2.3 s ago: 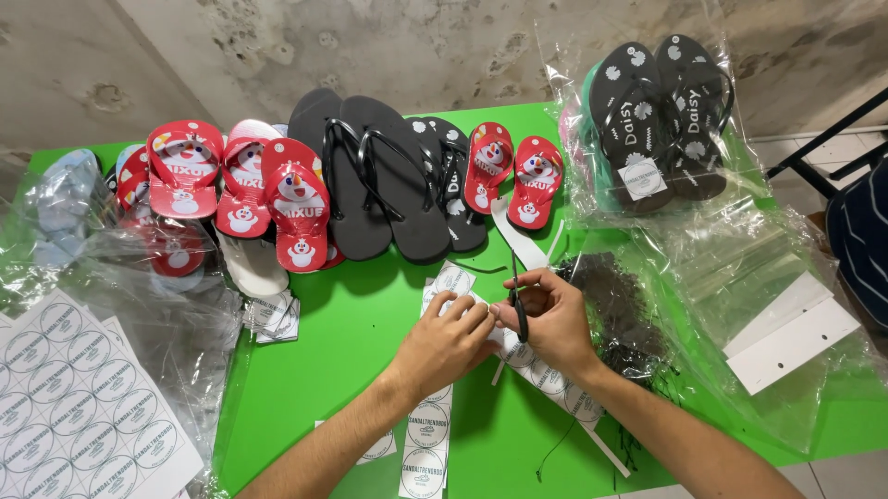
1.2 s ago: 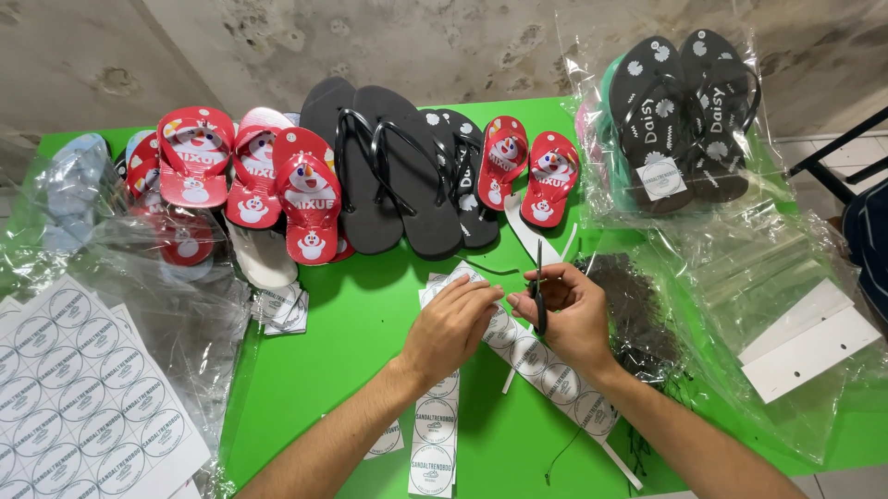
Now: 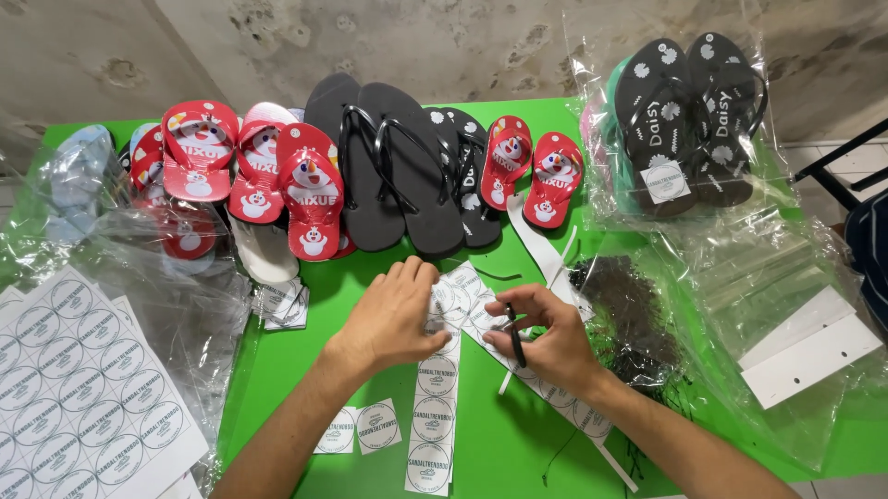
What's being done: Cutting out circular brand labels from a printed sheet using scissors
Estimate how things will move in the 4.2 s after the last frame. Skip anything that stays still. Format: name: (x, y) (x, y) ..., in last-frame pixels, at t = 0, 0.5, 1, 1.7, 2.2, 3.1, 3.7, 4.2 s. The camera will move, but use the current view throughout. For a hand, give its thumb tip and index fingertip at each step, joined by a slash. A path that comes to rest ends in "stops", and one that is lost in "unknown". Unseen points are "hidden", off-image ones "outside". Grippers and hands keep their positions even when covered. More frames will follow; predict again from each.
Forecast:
black-handled scissors: (515, 333) (481, 372) (496, 363) (481, 366) (487, 362) (544, 312) (533, 318) (528, 311)
strip of round brand labels: (437, 385) (443, 393) (439, 394) (420, 408) (416, 378) (453, 296) (427, 280) (393, 285)
strip of round brand labels: hidden hidden hidden hidden (356, 386) (405, 393) stops
left hand: (441, 340)/(433, 287) (452, 385)/(454, 286) (439, 402)/(456, 279) (447, 417)/(416, 364) (423, 412)/(417, 354) (460, 289)/(459, 283) (472, 314)/(468, 314) (459, 303)/(462, 314)
right hand: (483, 338)/(496, 295) (469, 394)/(458, 342) (468, 382)/(459, 322) (456, 385)/(450, 327) (458, 379)/(455, 324) (510, 312)/(525, 272) (497, 325)/(520, 287) (501, 328)/(514, 294)

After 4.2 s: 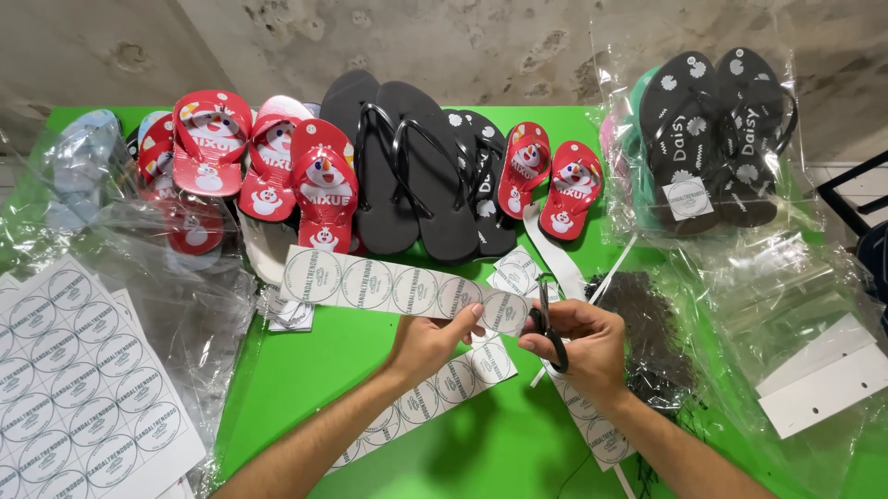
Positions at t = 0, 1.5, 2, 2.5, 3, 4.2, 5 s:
black-handled scissors: (547, 324) (556, 325) (534, 349) (512, 378) stops
strip of round brand labels: (408, 291) (427, 344) (410, 339) (410, 348) (414, 351) stops
left hand: (475, 313)/(477, 324) (490, 346)/(506, 324) (466, 318)/(470, 347) (468, 322)/(483, 345) (475, 326)/(488, 346) (478, 327)/(485, 355) (478, 331)/(485, 356)
right hand: (518, 341)/(532, 306) (523, 338)/(538, 319) (514, 368)/(501, 352) (482, 395)/(495, 393) stops

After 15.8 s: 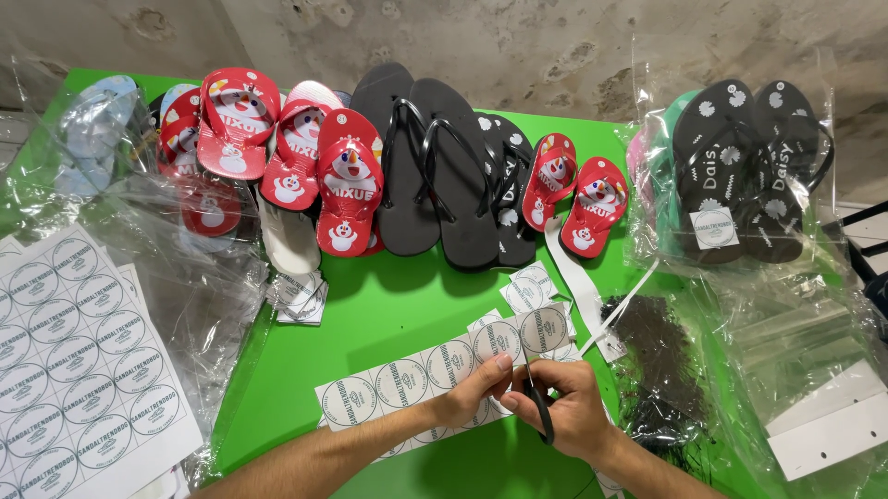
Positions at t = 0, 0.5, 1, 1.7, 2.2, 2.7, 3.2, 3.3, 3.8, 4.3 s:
left hand: (507, 358)/(494, 395) (509, 358)/(495, 396) (509, 361)/(493, 398) (511, 359)/(508, 398) (511, 361)/(508, 399) (509, 362)/(496, 397) (510, 361)/(505, 402) (510, 362)/(511, 405) (513, 364)/(501, 401) (513, 364)/(502, 401)

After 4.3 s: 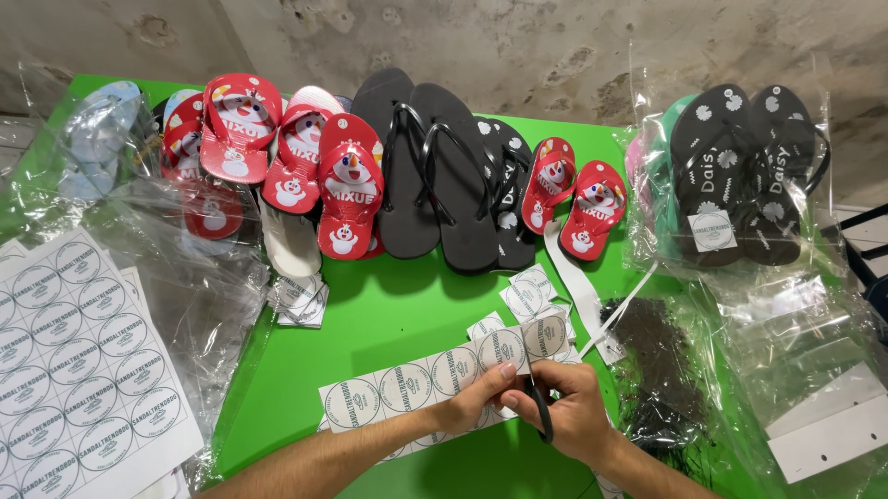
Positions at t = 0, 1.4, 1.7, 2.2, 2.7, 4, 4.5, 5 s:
black-handled scissors: (534, 385) (553, 369) (567, 361) (573, 346) (531, 396) (524, 392) stops
strip of round brand labels: (447, 374) (426, 369) (447, 337) (446, 331) (440, 329) (454, 345) stops
single square-cut brand label: hidden (541, 364) (555, 325) (547, 328) (535, 342) stops
left hand: (512, 366)/(501, 403) (510, 371)/(501, 401) (501, 353)/(489, 381) (492, 338)/(465, 373) (483, 324)/(470, 363) (495, 334)/(481, 371) (493, 333)/(486, 364) (493, 332)/(483, 363)
right hand: (506, 402)/(516, 402) (524, 375)/(524, 377) (537, 363)/(537, 363) (544, 349)/(540, 337) (501, 408)/(513, 410) (496, 408)/(509, 406) stops

